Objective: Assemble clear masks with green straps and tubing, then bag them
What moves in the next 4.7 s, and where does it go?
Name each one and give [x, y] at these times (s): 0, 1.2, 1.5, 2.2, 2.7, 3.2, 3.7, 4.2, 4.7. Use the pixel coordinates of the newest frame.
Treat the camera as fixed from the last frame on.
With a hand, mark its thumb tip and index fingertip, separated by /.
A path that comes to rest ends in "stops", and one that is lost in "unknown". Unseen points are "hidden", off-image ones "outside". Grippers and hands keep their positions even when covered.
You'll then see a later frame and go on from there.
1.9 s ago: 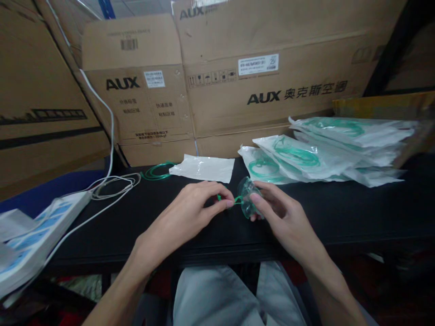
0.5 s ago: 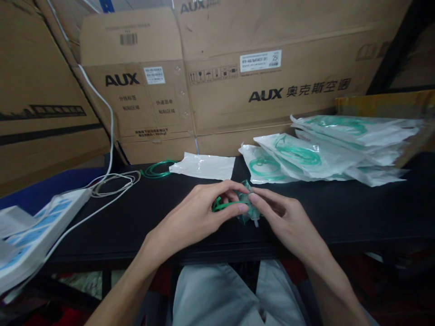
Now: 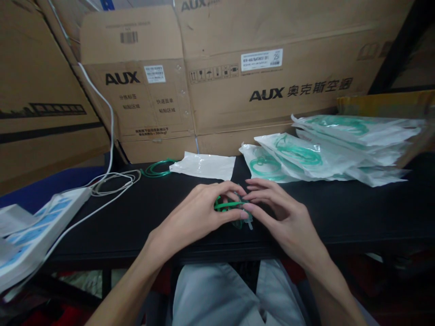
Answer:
clear mask with green strap: [242, 212] [216, 198] [222, 198] [258, 195] [255, 196] [259, 202] [259, 200] [263, 197] [263, 198]
coil of green tubing: [159, 169] [159, 169] [159, 169] [159, 169] [159, 169] [167, 163] [179, 198] [208, 209] [206, 214]
left hand: [250, 215]/[250, 200] [221, 195]/[223, 188] [227, 194]/[228, 184] [190, 181]/[191, 169] [200, 186]/[200, 184] [167, 172]/[164, 169] [191, 215]/[187, 218] [212, 191]/[220, 188] [203, 194]/[201, 196]
right hand: [247, 204]/[244, 202] [267, 187]/[268, 192] [257, 195]/[251, 183] [250, 200]/[251, 189] [245, 196]/[245, 192] [244, 200]/[243, 201] [244, 200]/[241, 193] [245, 197]/[249, 192] [247, 195]/[250, 195]

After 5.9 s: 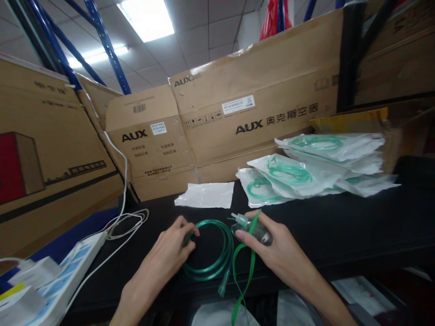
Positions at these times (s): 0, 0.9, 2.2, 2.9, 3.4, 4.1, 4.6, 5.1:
clear mask with green strap: [254, 230] [256, 226] [238, 231] [233, 229] [233, 229] [233, 231] [234, 231] [231, 234]
coil of green tubing: [207, 250] [203, 263] [197, 255] [192, 258] [188, 259] [185, 261] [184, 262] [182, 263]
left hand: [189, 241]/[198, 237] [207, 232]/[209, 231] [201, 226]/[205, 224] [207, 229]/[210, 226] [208, 228]/[211, 226] [210, 228]/[215, 225] [211, 229]/[216, 228] [215, 228]/[220, 227]
right hand: [236, 232]/[241, 227] [246, 218]/[248, 227] [223, 235]/[230, 235] [220, 233]/[220, 230] [222, 240]/[222, 228] [221, 243]/[223, 227] [219, 245]/[222, 233] [223, 239]/[222, 240]

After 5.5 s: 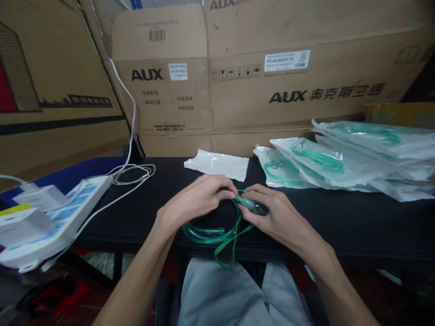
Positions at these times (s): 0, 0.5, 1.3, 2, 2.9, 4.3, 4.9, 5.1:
clear mask with green strap: [253, 205] [251, 200] [253, 199] [267, 199] [267, 199] [259, 199] [263, 196] [262, 197]
coil of green tubing: [212, 222] [210, 222] [210, 221] [213, 221] [216, 224] [213, 232] [213, 226] [212, 227]
left hand: [233, 195]/[237, 198] [235, 190]/[237, 193] [232, 191]/[238, 193] [242, 187]/[247, 192] [237, 189]/[244, 192] [236, 191]/[241, 198] [242, 187]/[247, 187] [240, 188]/[245, 187]
right hand: [241, 205]/[236, 206] [246, 199]/[234, 195] [246, 204]/[243, 190] [253, 193]/[251, 202] [254, 191]/[252, 202] [249, 200]/[243, 194] [250, 194]/[248, 193] [250, 195]/[246, 192]

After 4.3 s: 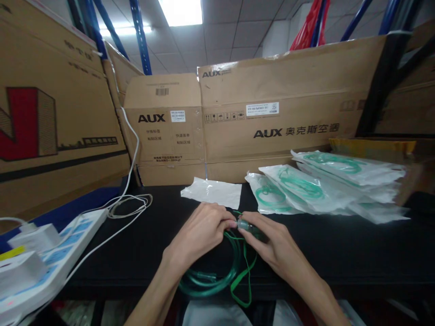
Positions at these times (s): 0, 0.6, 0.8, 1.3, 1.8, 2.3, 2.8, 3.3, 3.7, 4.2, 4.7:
clear mask with green strap: [250, 229] [253, 226] [253, 227] [253, 227] [246, 225] [248, 225] [253, 231] [245, 224] [245, 230] [251, 229] [264, 206]
coil of green tubing: [210, 267] [209, 261] [209, 262] [210, 262] [211, 262] [215, 262] [215, 263] [213, 260] [212, 255] [215, 267] [238, 241]
left hand: [230, 221]/[235, 228] [234, 218]/[239, 217] [233, 219]/[238, 218] [230, 216]/[237, 219] [229, 221]/[235, 223] [230, 221]/[237, 224] [234, 218]/[241, 216] [229, 217]/[234, 222] [212, 232]/[210, 214] [204, 236]/[203, 234] [216, 208]/[219, 205]
right hand: [242, 231]/[236, 225] [242, 225]/[240, 223] [242, 226]/[239, 223] [243, 227]/[239, 221] [242, 230]/[234, 219] [243, 228]/[237, 220] [242, 219]/[238, 225] [244, 226]/[236, 216] [237, 238]/[234, 214] [244, 235]/[248, 227] [263, 209]/[268, 197]

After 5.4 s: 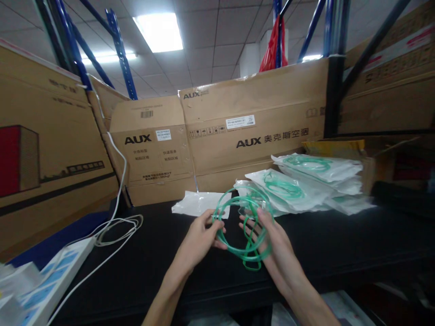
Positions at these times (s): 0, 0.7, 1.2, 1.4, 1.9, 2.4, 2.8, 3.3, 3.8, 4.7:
clear mask with green strap: [249, 201] [248, 208] [250, 208] [251, 209] [253, 209] [263, 202] [263, 203] [262, 204] [259, 205] [245, 216]
coil of green tubing: [243, 226] [245, 242] [247, 240] [247, 242] [248, 244] [256, 233] [256, 234] [256, 233] [253, 236] [244, 255]
white and clear plastic pouch: [201, 204] [201, 204] [201, 204] [201, 204] [201, 204] [201, 204] [201, 203] [202, 208] [214, 210] [212, 210]
left hand: [223, 221]/[224, 217] [237, 228]/[237, 232] [229, 220]/[228, 202] [229, 223]/[225, 201] [239, 232]/[239, 216] [228, 209]/[221, 205] [229, 207]/[225, 202] [228, 217]/[224, 219] [220, 216]/[216, 223] [227, 209]/[229, 211]
right hand: [258, 207]/[252, 206] [256, 210]/[248, 207] [256, 209]/[250, 205] [256, 209]/[248, 207] [262, 209]/[251, 207] [275, 203]/[264, 200] [273, 203]/[264, 199] [273, 204]/[264, 200] [268, 206]/[260, 202] [246, 217]/[250, 213]

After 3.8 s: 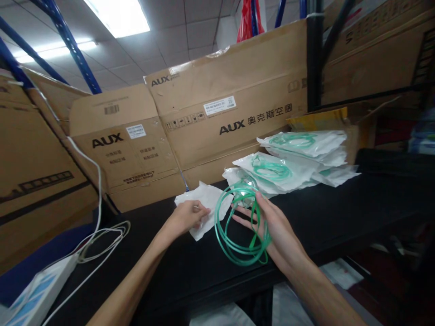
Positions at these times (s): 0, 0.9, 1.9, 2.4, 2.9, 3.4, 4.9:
clear mask with green strap: [245, 193] [230, 208] [226, 219] [229, 220] [223, 219] [221, 223] [207, 228]
coil of green tubing: [241, 226] [232, 249] [233, 267] [236, 267] [232, 260] [226, 258] [218, 235]
white and clear plastic pouch: [203, 205] [197, 205] [200, 206] [200, 203] [200, 200] [202, 206] [193, 217]
left hand: [208, 210]/[205, 218] [213, 202]/[216, 204] [215, 204]/[219, 204] [221, 215]/[225, 210] [220, 214]/[229, 204] [220, 219]/[230, 212] [213, 206]/[220, 202]
right hand: [253, 192]/[246, 190] [230, 208]/[236, 203] [229, 215]/[232, 212] [233, 214]/[231, 212] [225, 215]/[222, 209] [227, 215]/[223, 220] [233, 255]/[221, 205]

